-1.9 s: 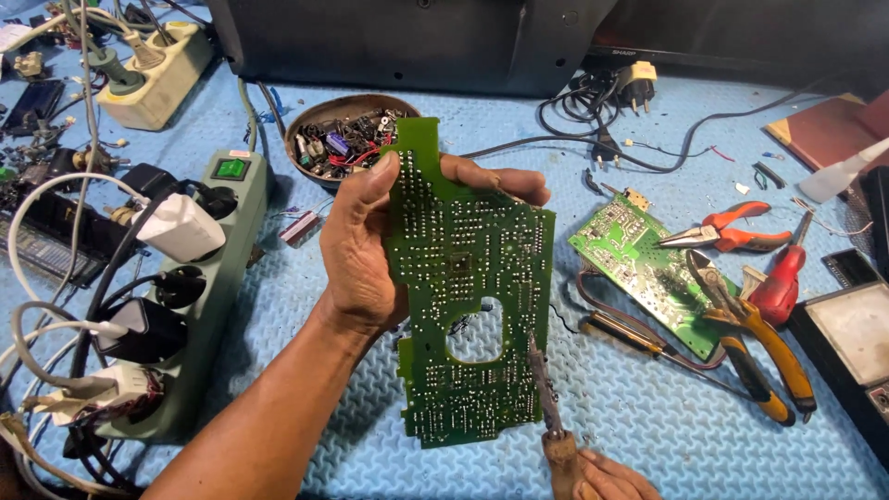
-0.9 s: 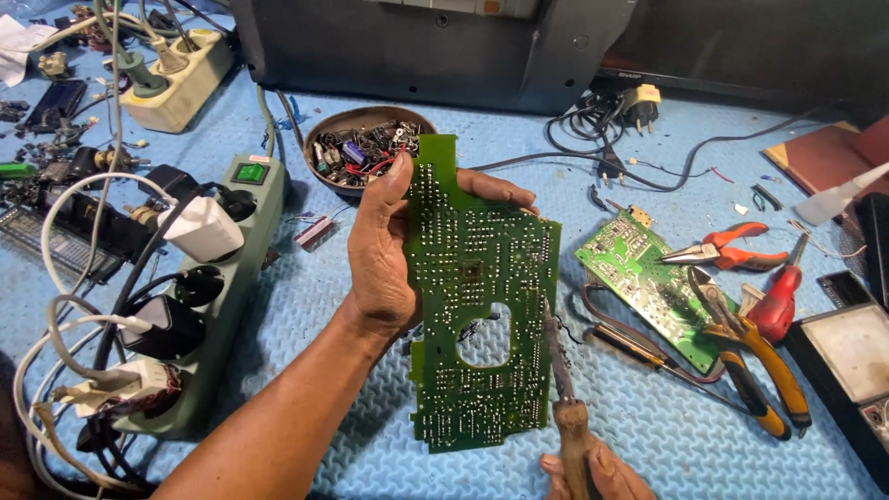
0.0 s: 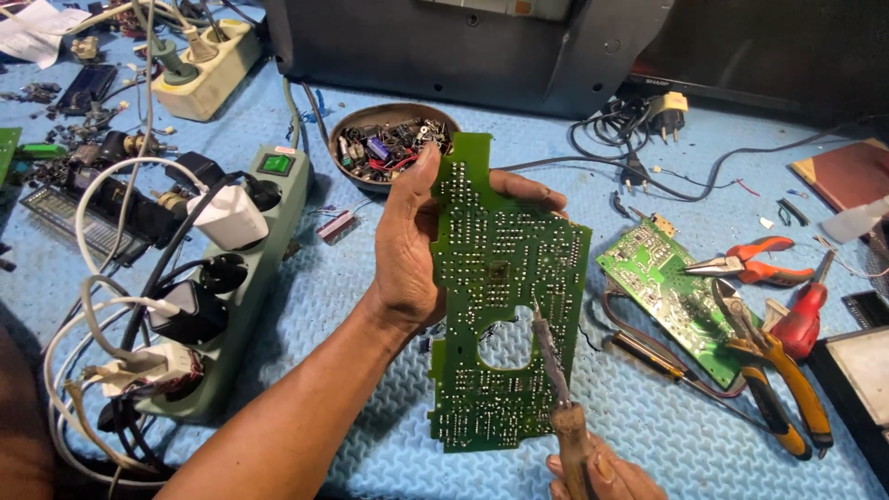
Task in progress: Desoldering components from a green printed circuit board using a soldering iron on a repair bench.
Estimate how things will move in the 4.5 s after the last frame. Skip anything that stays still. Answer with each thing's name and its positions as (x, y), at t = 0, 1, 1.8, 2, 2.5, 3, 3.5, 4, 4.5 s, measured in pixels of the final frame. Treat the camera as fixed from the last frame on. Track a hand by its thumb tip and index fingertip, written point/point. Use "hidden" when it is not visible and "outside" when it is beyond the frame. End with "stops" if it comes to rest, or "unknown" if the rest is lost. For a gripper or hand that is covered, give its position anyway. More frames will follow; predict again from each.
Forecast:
wooden-handled soldering iron: (565, 403) (546, 396) (598, 428) (600, 436) (581, 425) (578, 419) (581, 423) (578, 417) (576, 435)
right hand: (569, 466)/(575, 432) (543, 476)/(576, 433) (598, 466)/(574, 466) (601, 481)/(587, 475) outside/(574, 466) (568, 492)/(583, 458) (572, 498)/(577, 464) (567, 491)/(592, 455) outside/(573, 470)

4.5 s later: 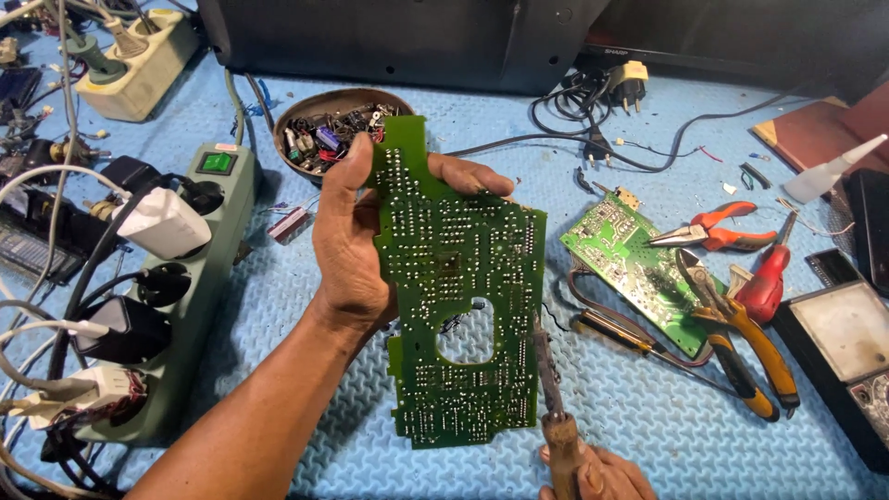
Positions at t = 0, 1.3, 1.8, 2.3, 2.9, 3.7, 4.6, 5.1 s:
wooden-handled soldering iron: (556, 412) hidden hidden (569, 463) (541, 426) stops
left hand: (363, 137)/(464, 188) (354, 160)/(486, 209) (349, 165)/(485, 205) (365, 162)/(480, 202) (370, 168)/(481, 203) stops

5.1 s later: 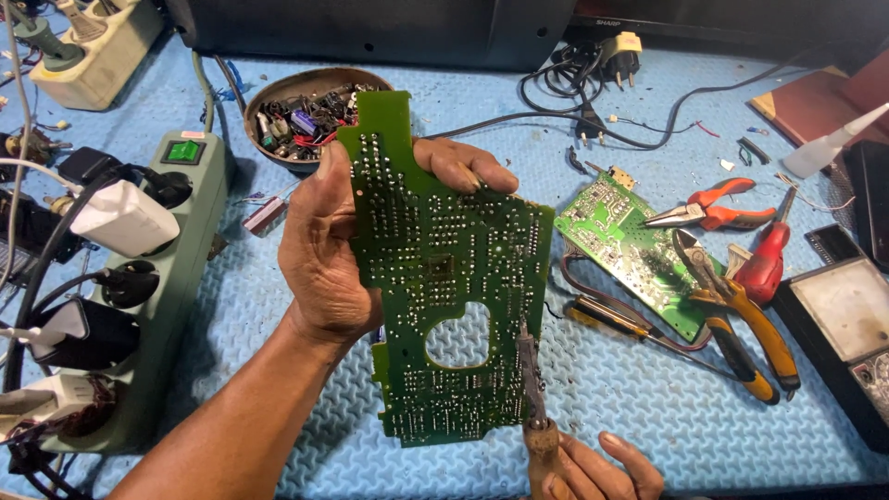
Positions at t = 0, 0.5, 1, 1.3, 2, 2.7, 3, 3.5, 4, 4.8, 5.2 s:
right hand: (568, 475)/(553, 451) (554, 466)/(549, 450) (551, 457)/(546, 450) (551, 466)/(553, 456) (567, 471)/(558, 449) (569, 475)/(558, 452) (569, 477)/(554, 450) (561, 469)/(547, 458) (571, 478)/(555, 455) stops

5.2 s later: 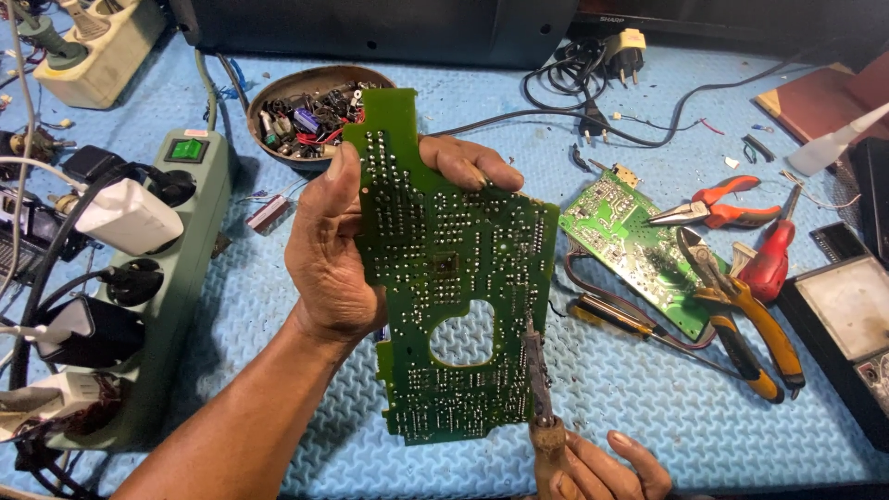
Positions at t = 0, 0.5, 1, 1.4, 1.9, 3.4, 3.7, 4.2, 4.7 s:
large green circuit board with cutout: (450, 278) (449, 277) (449, 277) (444, 273) (421, 285) (428, 281) (418, 281) (393, 306) (399, 305)
wooden-handled soldering iron: (545, 415) (543, 414) (577, 443) (566, 417) (605, 419) (622, 424) (637, 409) (661, 419) (635, 414)
left hand: (350, 151)/(468, 185) (352, 152)/(467, 182) (349, 149)/(467, 183) (363, 139)/(464, 176) (384, 133)/(471, 190) (391, 135)/(476, 190) (378, 131)/(464, 186) (401, 155)/(466, 222) (412, 157)/(471, 224)
right hand: (574, 478)/(564, 453) (556, 481)/(557, 454) (593, 461)/(563, 455) (590, 453)/(572, 450) (615, 429)/(621, 457) (626, 442)/(604, 446) (658, 447)/(630, 434) (691, 445)/(668, 437) (697, 459)/(669, 435)

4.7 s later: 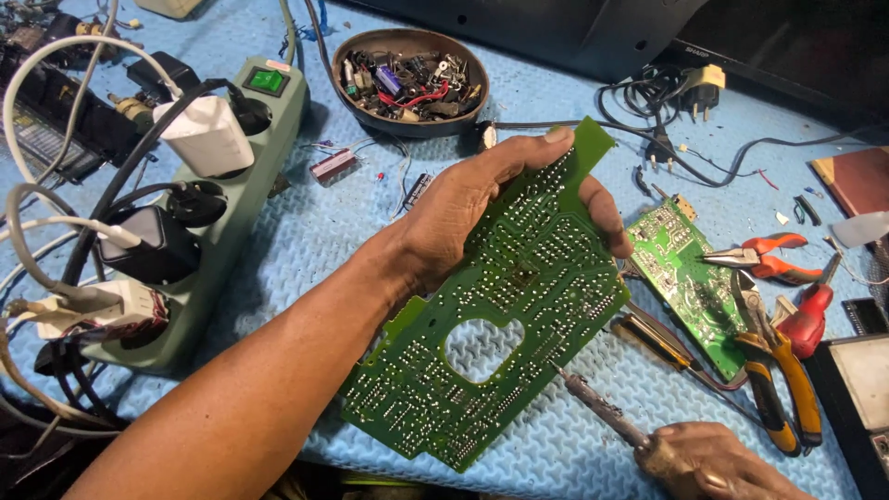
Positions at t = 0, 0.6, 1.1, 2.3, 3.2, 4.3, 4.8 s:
large green circuit board with cutout: (508, 290) (508, 291) (511, 290) (513, 291) (514, 290) (522, 290) (535, 273)
wooden-handled soldering iron: (645, 443) (637, 439) (640, 440) (641, 444) (666, 445) (628, 453) (678, 444)
left hand: (563, 142)/(609, 224) (563, 140)/(607, 222) (565, 140)/(610, 224) (563, 139)/(616, 228) (563, 134)/(614, 222) (564, 132)/(619, 223) (538, 105)/(614, 186)
right hand: (702, 497)/(675, 469) (698, 483)/(667, 451) (706, 486)/(673, 458) (705, 490)/(677, 458) outside/(707, 473) outside/(667, 483) outside/(716, 479)

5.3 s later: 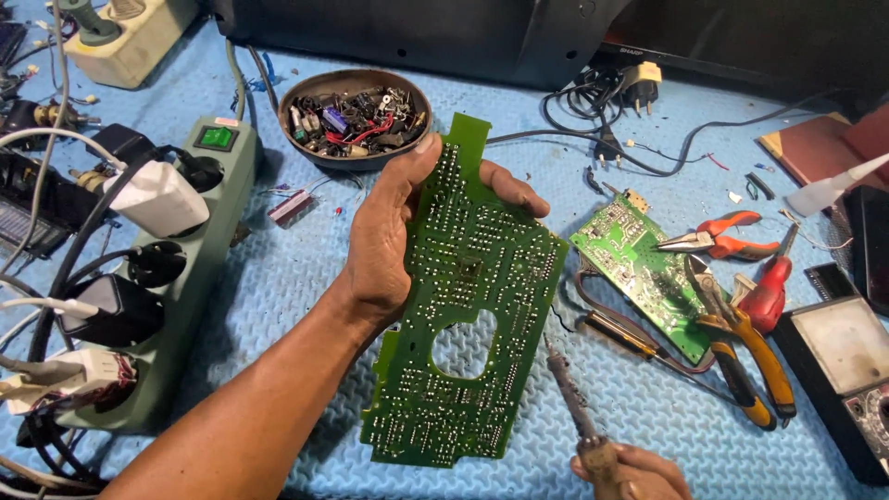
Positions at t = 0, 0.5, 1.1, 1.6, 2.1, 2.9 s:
wooden-handled soldering iron: (590, 439) (574, 436) (565, 431) (564, 428) (563, 437) (569, 434)
right hand: (616, 470)/(585, 462) (562, 451)/(557, 471) (583, 476)/(561, 471) (564, 493)/(578, 461) (564, 489)/(556, 466) (588, 470)/(570, 488)

